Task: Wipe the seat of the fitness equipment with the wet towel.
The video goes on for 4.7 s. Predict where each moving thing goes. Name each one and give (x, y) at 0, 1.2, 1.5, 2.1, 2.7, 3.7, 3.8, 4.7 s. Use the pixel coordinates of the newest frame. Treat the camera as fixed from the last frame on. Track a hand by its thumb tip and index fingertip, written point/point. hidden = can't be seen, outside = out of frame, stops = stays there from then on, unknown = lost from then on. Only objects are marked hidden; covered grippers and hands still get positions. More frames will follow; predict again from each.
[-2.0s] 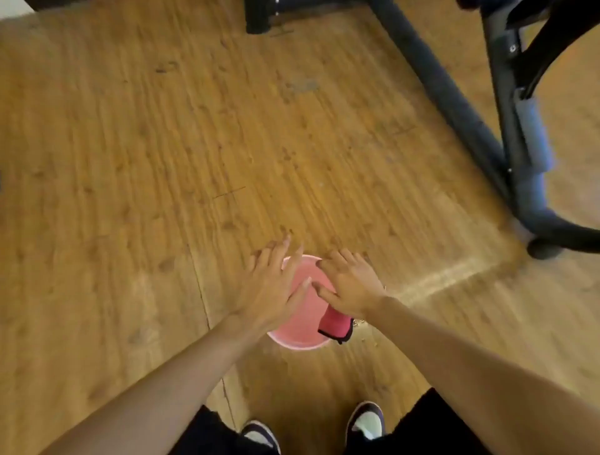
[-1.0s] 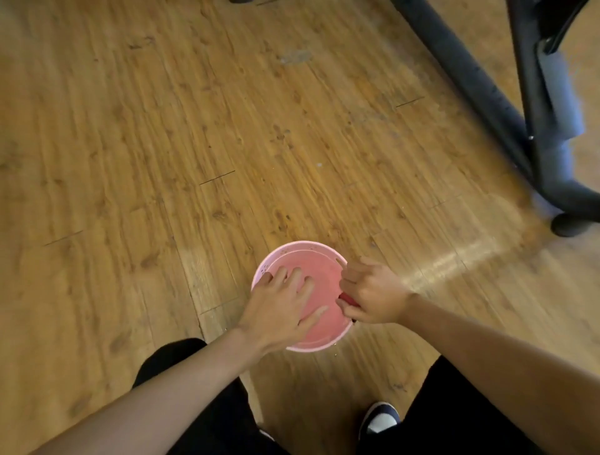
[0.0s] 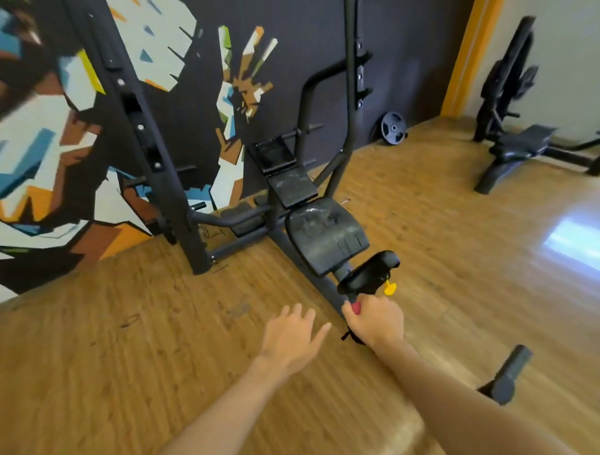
pink towel with black trim: (357, 310) (357, 222) (359, 234) (356, 247) (328, 250) (319, 251) (328, 257) (333, 251)
left hand: (327, 320)/(309, 311) (339, 226)/(331, 225) (338, 239)/(335, 238) (335, 255)/(340, 252) (311, 250)/(319, 246) (308, 244)/(318, 239) stops
right hand: (348, 298)/(361, 315) (354, 222)/(361, 227) (356, 232)/(362, 239) (355, 243)/(360, 249) (327, 248)/(328, 254) (315, 251)/(323, 252) (326, 256)/(334, 259) (329, 251)/(338, 252)

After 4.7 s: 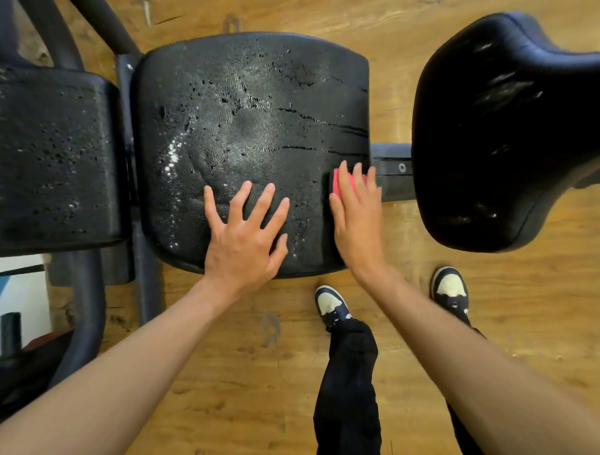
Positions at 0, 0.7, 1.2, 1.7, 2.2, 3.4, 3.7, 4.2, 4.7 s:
pink towel with black trim: (348, 186) (348, 209) (345, 181) (346, 152) (348, 150) (352, 171) (352, 47) (344, 146) (335, 183)
right hand: (339, 193)/(348, 167) (339, 213)/(346, 189) (334, 186)/(344, 162) (335, 161)/(346, 137) (338, 160)/(349, 134) (341, 178)/(343, 155) (346, 56)/(357, 28) (334, 154)/(339, 128) (324, 195)/(323, 165)

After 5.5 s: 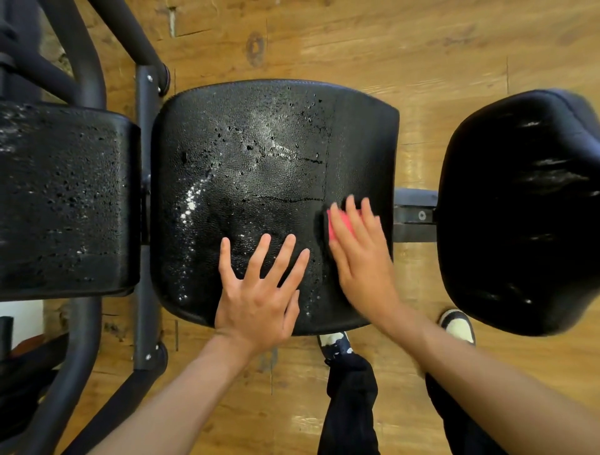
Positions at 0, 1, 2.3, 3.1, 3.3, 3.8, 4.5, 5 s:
pink towel with black trim: (345, 225) (366, 167) (355, 239) (346, 288) (355, 226) (351, 293) (337, 234) (338, 230)
right hand: (334, 237)/(333, 204) (358, 174)/(368, 146) (341, 249)/(343, 220) (341, 295)/(336, 268) (345, 236)/(348, 209) (340, 303)/(346, 274) (324, 241)/(335, 210) (326, 241)/(332, 210)

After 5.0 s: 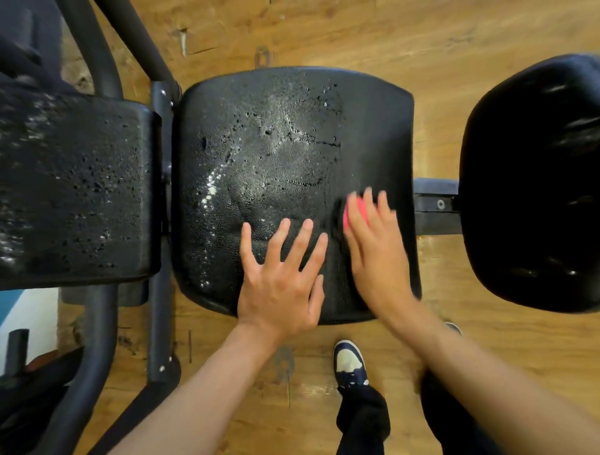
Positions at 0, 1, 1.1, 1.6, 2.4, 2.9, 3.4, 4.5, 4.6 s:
pink towel with black trim: (360, 214) (330, 98) (348, 161) (248, 91) (255, 105) (197, 101) (212, 101) (259, 122) (189, 125)
left hand: (315, 274)/(315, 233) (317, 278)/(318, 244) (316, 278)/(318, 243) (318, 277)/(318, 242) (317, 274)/(315, 237) (318, 273)/(316, 237) (320, 272)/(315, 236) (328, 243)/(293, 231) (327, 244)/(292, 231)
right hand: (348, 225)/(352, 194) (322, 114)/(323, 83) (344, 174)/(341, 143) (246, 108)/(229, 81) (270, 114)/(235, 101) (202, 118)/(170, 102) (216, 121)/(187, 97) (261, 138)/(230, 128) (200, 141)/(167, 131)

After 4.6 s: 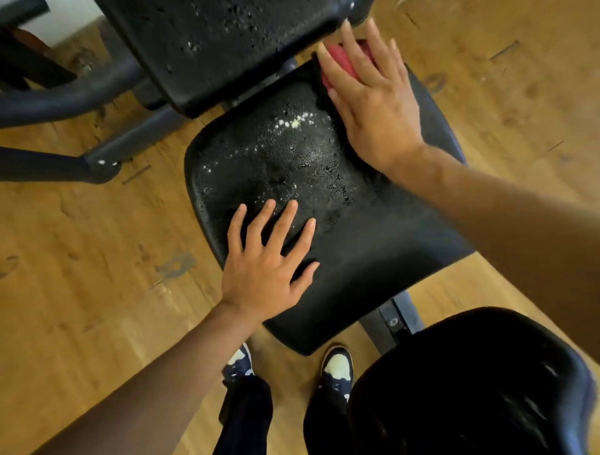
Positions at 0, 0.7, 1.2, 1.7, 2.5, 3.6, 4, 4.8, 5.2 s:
pink towel with black trim: (345, 65) (338, 46) (364, 71) (383, 130) (321, 146) (287, 108) (316, 187) (262, 163) (320, 77)
left hand: (308, 253)/(300, 217) (308, 253)/(301, 218) (309, 255)/(303, 218) (306, 253)/(300, 216) (308, 254)/(303, 217) (309, 277)/(293, 248) (309, 276)/(294, 248) (312, 280)/(297, 250) (312, 279)/(298, 251)
right hand: (335, 85)/(326, 45) (331, 63)/(323, 19) (352, 85)/(349, 48) (367, 142)/(361, 107) (317, 160)/(302, 128) (288, 126)/(269, 87) (319, 198)/(295, 172) (272, 174)/(242, 152) (317, 93)/(305, 55)

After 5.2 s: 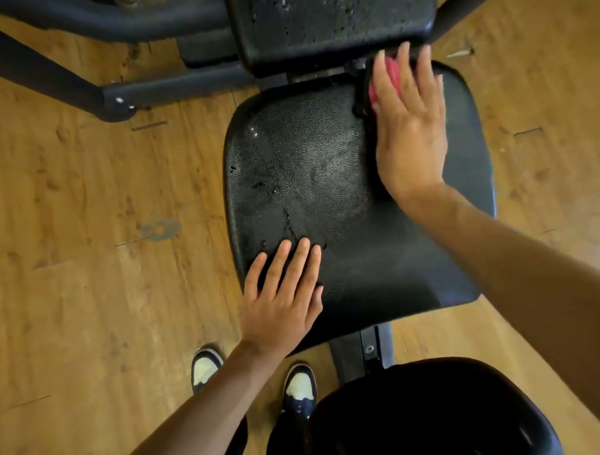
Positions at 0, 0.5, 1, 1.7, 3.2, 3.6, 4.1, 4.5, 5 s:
pink towel with black trim: (394, 83) (424, 67) (445, 137) (340, 95) (381, 79) (326, 116) (278, 155) (309, 114) (435, 97)
right hand: (386, 97)/(386, 57) (419, 85)/(414, 40) (435, 148)/(436, 109) (339, 112)/(329, 70) (377, 96)/(376, 55) (341, 135)/(320, 95) (292, 175)/(258, 140) (320, 143)/(302, 95) (424, 125)/(436, 70)

